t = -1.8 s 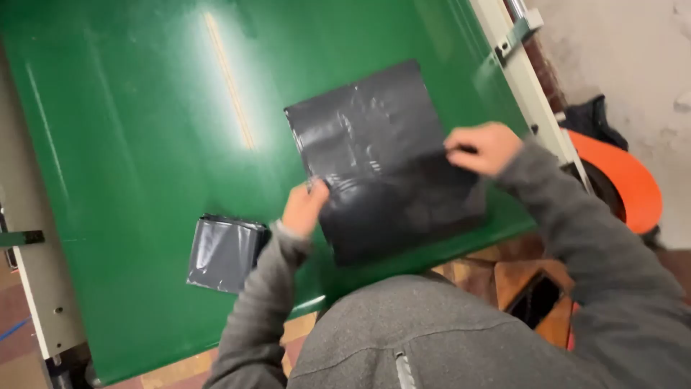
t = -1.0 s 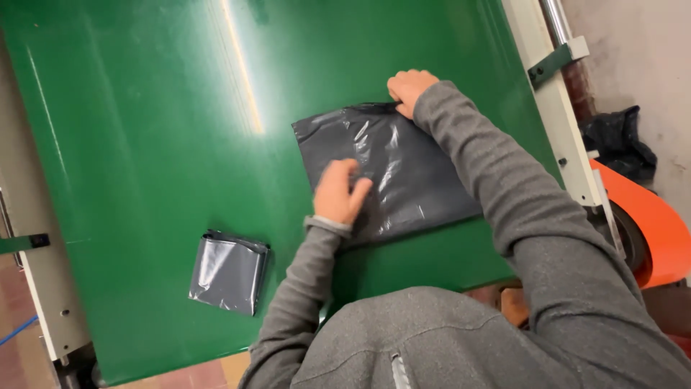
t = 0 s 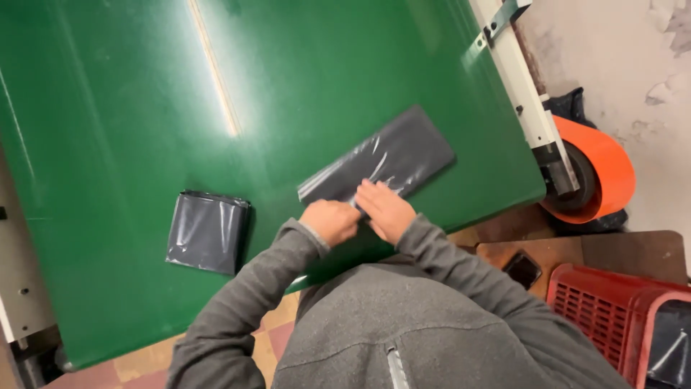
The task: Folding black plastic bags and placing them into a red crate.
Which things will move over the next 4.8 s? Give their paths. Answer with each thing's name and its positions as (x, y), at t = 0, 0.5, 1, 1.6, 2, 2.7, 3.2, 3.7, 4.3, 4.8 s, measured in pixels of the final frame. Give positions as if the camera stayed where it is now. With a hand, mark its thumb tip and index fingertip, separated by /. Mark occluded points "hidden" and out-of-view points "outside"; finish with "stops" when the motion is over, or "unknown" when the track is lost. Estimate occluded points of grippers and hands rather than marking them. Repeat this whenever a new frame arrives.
black plastic bag: (383, 160) (405, 162) (388, 183) (218, 225) (222, 245) outside outside outside hidden hidden
left hand: (353, 227)/(349, 220) (380, 145)/(369, 151) (346, 206)/(337, 198) (197, 220)/(169, 207) (212, 236)/(202, 221) outside outside outside (379, 367)/(379, 357) (217, 342)/(188, 320)
right hand: (372, 220)/(359, 197) (426, 178)/(417, 167) (401, 191)/(397, 168) (231, 230)/(240, 204) (230, 250)/(224, 211) outside outside outside (590, 373)/(600, 350) (257, 325)/(233, 300)

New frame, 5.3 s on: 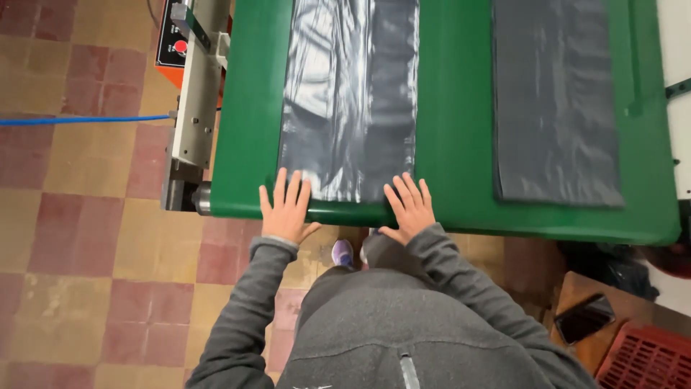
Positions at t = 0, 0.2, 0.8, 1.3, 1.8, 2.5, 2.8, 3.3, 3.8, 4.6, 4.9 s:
black plastic bag: (350, 99) (351, 114) (353, 122) (351, 115) (344, 139) (362, 157) (381, 161) (398, 152) (385, 166) stops
black plastic bag: (555, 103) (555, 103) (555, 103) (555, 103) (555, 103) (555, 103) (555, 103) (555, 103) outside (685, 39) outside
left hand: (318, 227)/(306, 181) (290, 227)/(294, 212) (298, 59)/(292, 55) (332, 72)/(320, 54) (252, 104)/(292, 112) (324, 211)/(319, 208) (346, 139)/(352, 154) (423, 179)/(416, 163) (516, 227)/(520, 217) (490, 56)/(476, 52) (557, 89)/(547, 67)
right hand: (382, 230)/(388, 187) (399, 231)/(392, 216) (400, 65)/(405, 59) (389, 73)/(391, 60) (396, 158)/(390, 150) (347, 202)/(336, 185) (383, 197)/(379, 186) (472, 240)/(484, 215) (609, 248)/(609, 229) (569, 68)/(579, 49) (562, 75)/(567, 62)

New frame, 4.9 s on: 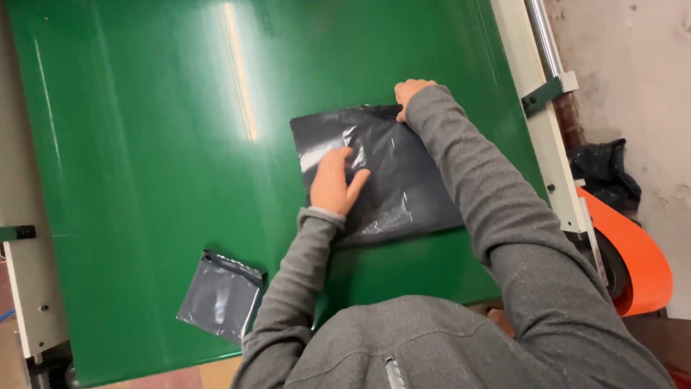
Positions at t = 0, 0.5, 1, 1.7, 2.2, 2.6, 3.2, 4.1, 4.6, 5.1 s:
black plastic bag: (380, 175) (382, 200) (386, 198) (430, 211) (434, 227) (276, 247) (275, 270) outside outside hidden
left hand: (367, 173)/(349, 151) (273, 195)/(320, 186) (346, 258)/(344, 255) (408, 211)/(393, 205) (371, 292)/(357, 281) (204, 295)/(188, 290) (230, 295)/(219, 285) outside outside outside
right hand: (400, 122)/(403, 103) (429, 233)/(423, 227) (392, 269)/(381, 246) (443, 247)/(437, 236) (425, 261)/(434, 240) (255, 295)/(257, 274) (240, 321)/(233, 288) outside outside outside

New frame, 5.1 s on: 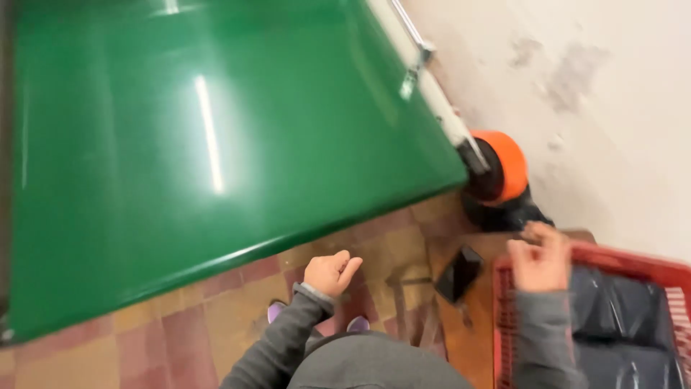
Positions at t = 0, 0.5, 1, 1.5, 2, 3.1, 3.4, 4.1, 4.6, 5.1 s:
black plastic bag: hidden hidden (78, 99) (78, 99) (115, 188) (163, 169) (154, 175) (148, 191) (214, 203) (199, 194)
left hand: (358, 262)/(341, 270) (201, 278)/(199, 285) (169, 296)/(145, 271) (156, 308)/(126, 265) (84, 312)/(84, 307) (124, 149)/(113, 144) (68, 165)/(123, 164) (124, 239)/(119, 234) (165, 196)/(166, 214) (170, 192)/(144, 187)
right hand: (513, 243)/(534, 227) (240, 245)/(236, 222) (211, 287)/(194, 243) (215, 279)/(191, 239) (233, 263)/(228, 257) (182, 126)/(184, 112) (164, 138)/(159, 134) (175, 220)/(151, 204) (224, 215)/(220, 205) (254, 219)/(258, 201)

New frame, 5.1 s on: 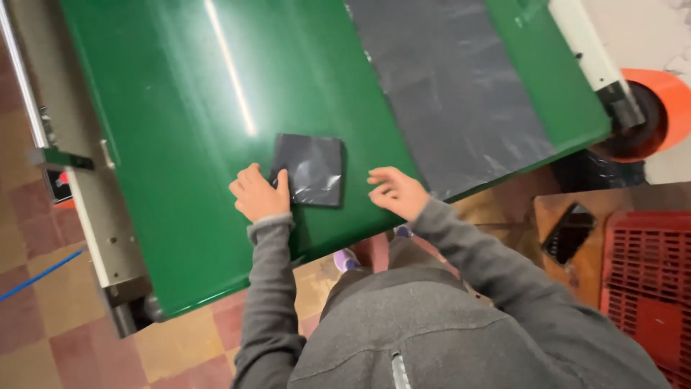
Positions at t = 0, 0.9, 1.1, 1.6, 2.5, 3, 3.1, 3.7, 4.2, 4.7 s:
black plastic bag: (448, 92) (436, 87) (422, 75) (406, 84) (418, 95) (445, 116) (444, 129) (468, 115) (323, 160) (329, 156)
left hand: (285, 172)/(258, 168) (440, 145)/(436, 140) (366, 35)/(373, 34) (355, 41)/(346, 44) (383, 73)/(361, 72) (452, 140)/(442, 139) (457, 103)/(450, 122) (454, 94)/(441, 92) (284, 166)/(269, 164) (297, 162)/(268, 153)
right hand: (376, 198)/(373, 175) (555, 116)/(550, 106) (501, 4)/outside (441, 2)/outside (485, 90)/(482, 82) (452, 150)/(446, 134) (468, 161)/(456, 153) (483, 124)/(483, 120) (335, 175)/(339, 150) (334, 164)/(343, 139)

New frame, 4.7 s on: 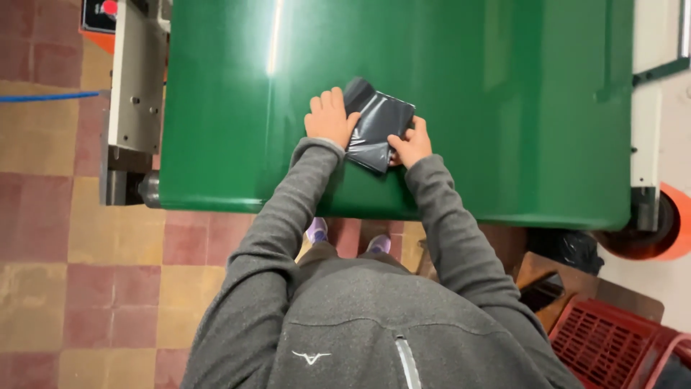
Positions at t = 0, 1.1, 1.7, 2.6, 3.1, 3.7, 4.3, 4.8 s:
black plastic bag: (376, 126) outside outside hidden hidden hidden hidden hidden
black plastic bag: hidden hidden hidden outside outside (311, 126) (324, 76) (320, 66)
left hand: (361, 116)/(339, 94) (564, 322)/(588, 318) (505, 290)/(512, 276) (466, 283)/(473, 268) (337, 237)/(331, 199) (243, 233)/(237, 222) (252, 63)/(245, 69) (269, 57)/(256, 47)
right hand: (390, 137)/(407, 118) outside outside unknown

